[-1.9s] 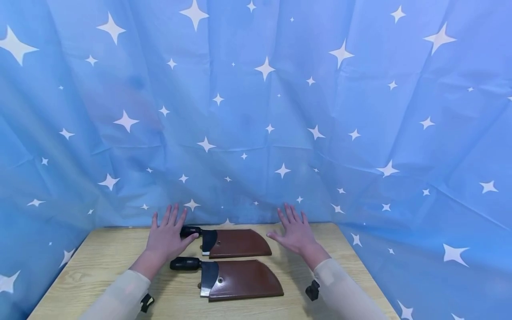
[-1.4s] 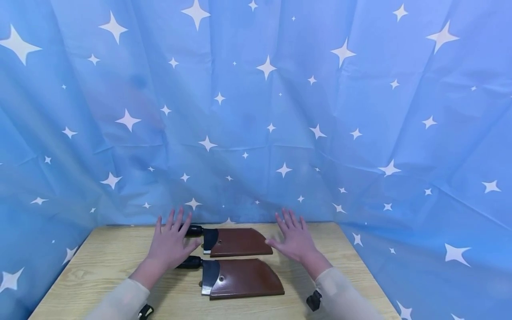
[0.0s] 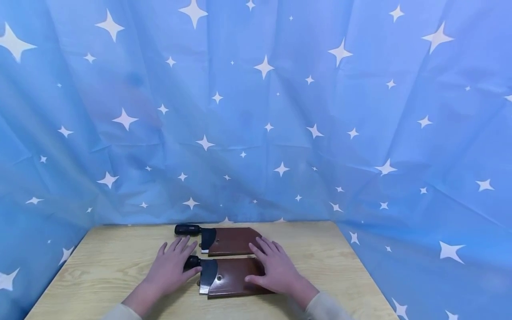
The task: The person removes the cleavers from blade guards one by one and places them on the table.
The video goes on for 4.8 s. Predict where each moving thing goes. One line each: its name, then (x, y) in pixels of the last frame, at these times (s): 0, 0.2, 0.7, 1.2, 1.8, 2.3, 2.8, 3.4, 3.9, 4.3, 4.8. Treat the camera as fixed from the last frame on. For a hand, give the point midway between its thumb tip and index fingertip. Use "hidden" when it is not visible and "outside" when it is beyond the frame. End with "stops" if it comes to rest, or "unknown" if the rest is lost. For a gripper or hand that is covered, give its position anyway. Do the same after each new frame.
black-handled cleaver: (208, 272) (208, 272) (208, 272) (207, 271) (207, 271) (208, 267) (208, 263) (208, 259) stops
brown leather blade guard: (241, 277) (241, 277) (241, 277) (240, 277) (240, 277) (240, 271) (241, 268) (241, 263) stops
right hand: (254, 260) (252, 265) (245, 275) (241, 278) (240, 277) (241, 271) (244, 266) (244, 261) stops

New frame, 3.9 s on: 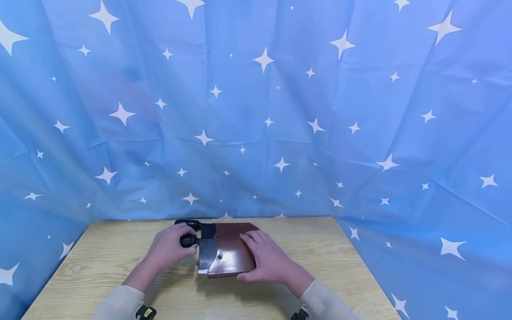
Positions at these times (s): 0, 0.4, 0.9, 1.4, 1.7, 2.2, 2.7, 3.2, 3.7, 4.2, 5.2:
black-handled cleaver: (207, 253) (208, 252) (208, 254) (206, 252) (207, 252) (207, 252) (207, 254) (207, 255) (205, 254) (203, 255) (198, 258)
brown leather blade guard: (241, 258) (242, 257) (243, 258) (247, 255) (247, 255) (251, 255) (252, 257) (253, 257) (256, 257) (259, 258) (266, 259)
left hand: (201, 242) (202, 242) (201, 243) (195, 241) (197, 242) (195, 242) (197, 242) (195, 242) (191, 243) (188, 243) (183, 246)
right hand: (245, 255) (246, 254) (246, 255) (250, 251) (247, 254) (249, 253) (251, 256) (252, 256) (254, 255) (258, 256) (264, 258)

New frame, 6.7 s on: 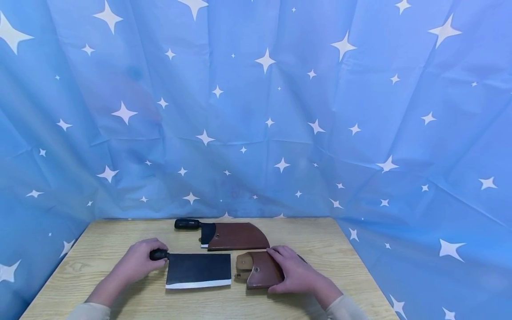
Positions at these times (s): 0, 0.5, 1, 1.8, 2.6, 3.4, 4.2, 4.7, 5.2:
left hand: (173, 257) (173, 260) (173, 261) (174, 261) (200, 223) (206, 225) (206, 224) (205, 218) (204, 217)
right hand: (274, 269) (271, 273) (271, 274) (269, 269) (246, 234) (229, 237) (228, 235) (231, 230) (231, 229)

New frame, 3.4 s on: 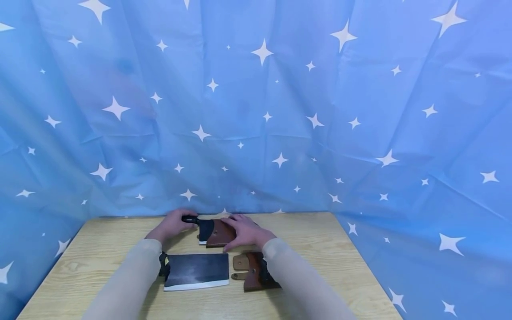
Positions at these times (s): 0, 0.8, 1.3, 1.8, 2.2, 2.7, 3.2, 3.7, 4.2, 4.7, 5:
brown leather blade guard: (230, 234) (229, 232) (233, 227) (234, 226) (234, 225) (237, 225) (238, 227) (240, 226) (241, 226) stops
right hand: (228, 234) (227, 232) (229, 227) (229, 226) (230, 226) (233, 226) (233, 227) (236, 226) (237, 226) stops

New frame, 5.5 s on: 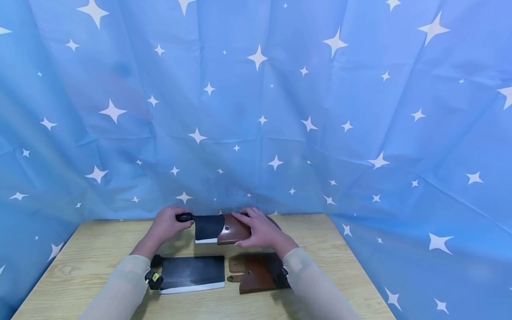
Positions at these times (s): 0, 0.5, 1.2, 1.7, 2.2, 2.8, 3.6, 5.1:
black-handled cleaver: (208, 227) (207, 226) (206, 226) (206, 227) (205, 226) (204, 227) (198, 228) (192, 233)
brown leather blade guard: (243, 229) (243, 228) (244, 228) (246, 228) (247, 229) (250, 229) (258, 228) (262, 232)
left hand: (198, 218) (197, 217) (194, 218) (193, 217) (192, 217) (190, 217) (181, 219) (176, 224)
right hand: (239, 229) (240, 228) (240, 229) (241, 229) (243, 228) (246, 229) (254, 228) (262, 231)

